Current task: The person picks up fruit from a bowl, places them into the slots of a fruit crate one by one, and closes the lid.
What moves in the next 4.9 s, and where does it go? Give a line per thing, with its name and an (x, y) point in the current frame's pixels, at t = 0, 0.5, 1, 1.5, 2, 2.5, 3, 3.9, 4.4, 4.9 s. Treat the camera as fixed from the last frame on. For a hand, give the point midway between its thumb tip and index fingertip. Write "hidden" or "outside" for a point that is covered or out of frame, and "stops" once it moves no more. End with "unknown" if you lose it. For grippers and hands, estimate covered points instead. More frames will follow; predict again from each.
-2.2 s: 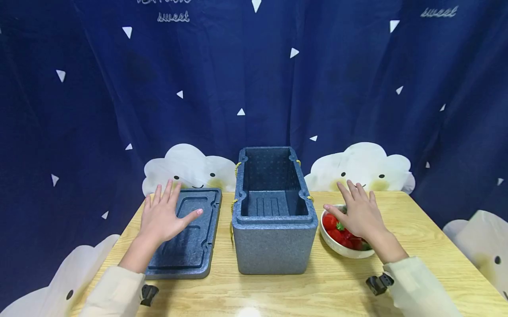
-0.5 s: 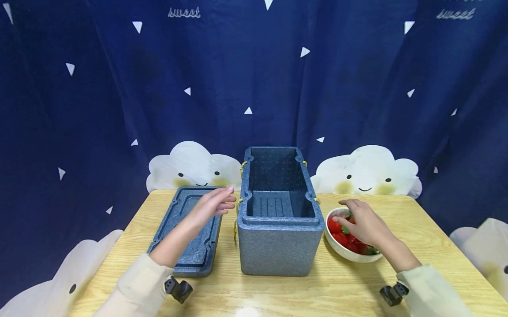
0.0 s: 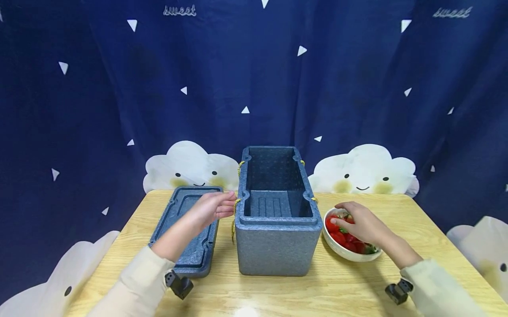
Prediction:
round red fruit with thin stem: hidden (346, 220) (346, 220) (346, 220) (344, 219) (347, 218) (339, 215) (338, 198) (334, 187) (332, 174)
right hand: (336, 214) (332, 221) (333, 223) (334, 224) (332, 224) (335, 221) (338, 216) (340, 197) (338, 186) (335, 174)

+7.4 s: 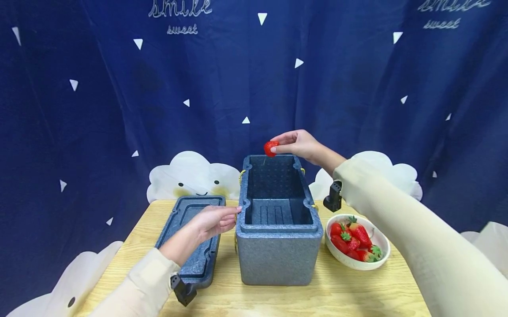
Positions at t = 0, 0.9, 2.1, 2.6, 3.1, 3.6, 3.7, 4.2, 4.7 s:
round red fruit with thin stem: (271, 149) (265, 135) (260, 137) (255, 145) (263, 159) (260, 197) stops
right hand: (275, 146) (270, 134) (265, 136) (262, 144) (268, 158) (270, 154) (272, 152) (299, 160) (330, 186)

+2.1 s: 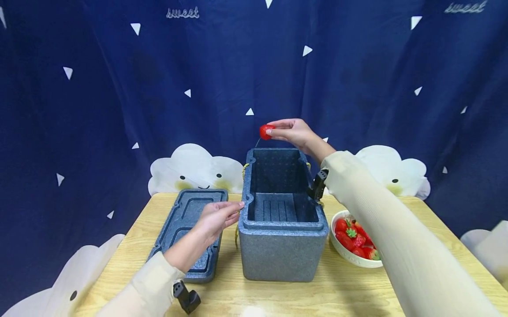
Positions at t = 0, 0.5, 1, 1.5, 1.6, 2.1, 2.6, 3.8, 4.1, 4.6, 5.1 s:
round red fruit with thin stem: (267, 132) (262, 140) (270, 155) (267, 196) stops
large long strawberry: (360, 229) (360, 229) (360, 229) (360, 229) (360, 229) (360, 229) (360, 229) (360, 229) (366, 232) (366, 229) (361, 217)
right hand: (270, 129) (266, 138) (273, 153) (274, 148) (277, 146) (305, 155) (337, 182) (365, 224) (366, 227) (366, 224) (362, 212)

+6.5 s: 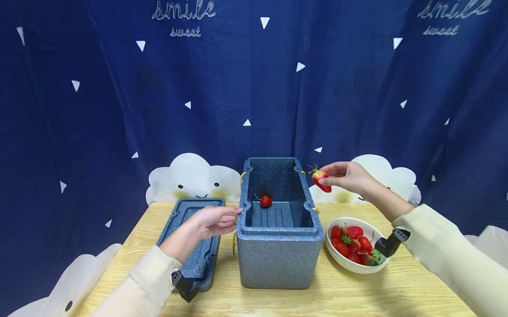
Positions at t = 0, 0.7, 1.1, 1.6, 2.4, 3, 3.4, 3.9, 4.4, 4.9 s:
large long strawberry: (321, 180) (306, 165) (297, 159) (284, 146) (268, 146) (270, 161) (280, 209) stops
right hand: (321, 177) (304, 162) (295, 155) (284, 143) (271, 144) (272, 162) (273, 161) (282, 153) (314, 179) (334, 209)

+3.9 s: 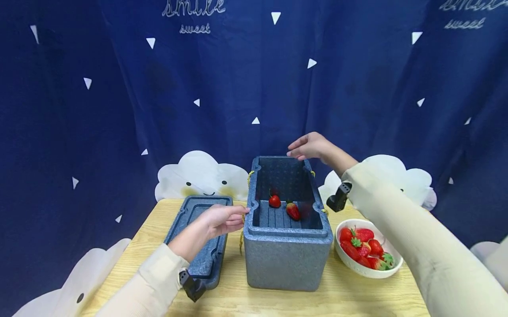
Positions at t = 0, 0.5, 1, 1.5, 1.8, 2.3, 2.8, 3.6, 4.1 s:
small strawberry with green cap: (356, 242) (356, 242) (356, 242) (356, 242) (355, 238) (355, 237) (354, 227) (347, 200) (341, 188)
right hand: (291, 153) (324, 180) (344, 211) (356, 232) (359, 241) (360, 239) (357, 227) (350, 200) (344, 188)

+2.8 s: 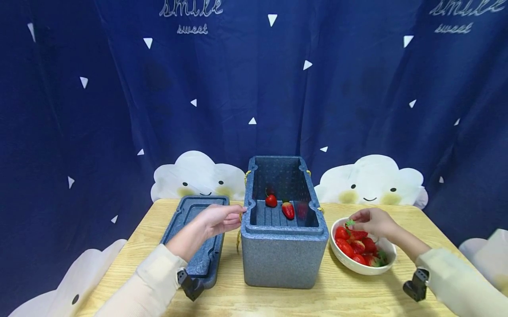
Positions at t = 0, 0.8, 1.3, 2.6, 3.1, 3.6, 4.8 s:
small strawberry with green cap: (349, 225) (342, 199) (336, 187) (315, 166) (306, 161) (290, 152) (269, 153)
right hand: (352, 225) (345, 199) (339, 187) (316, 165) (308, 161) (292, 153) (271, 153)

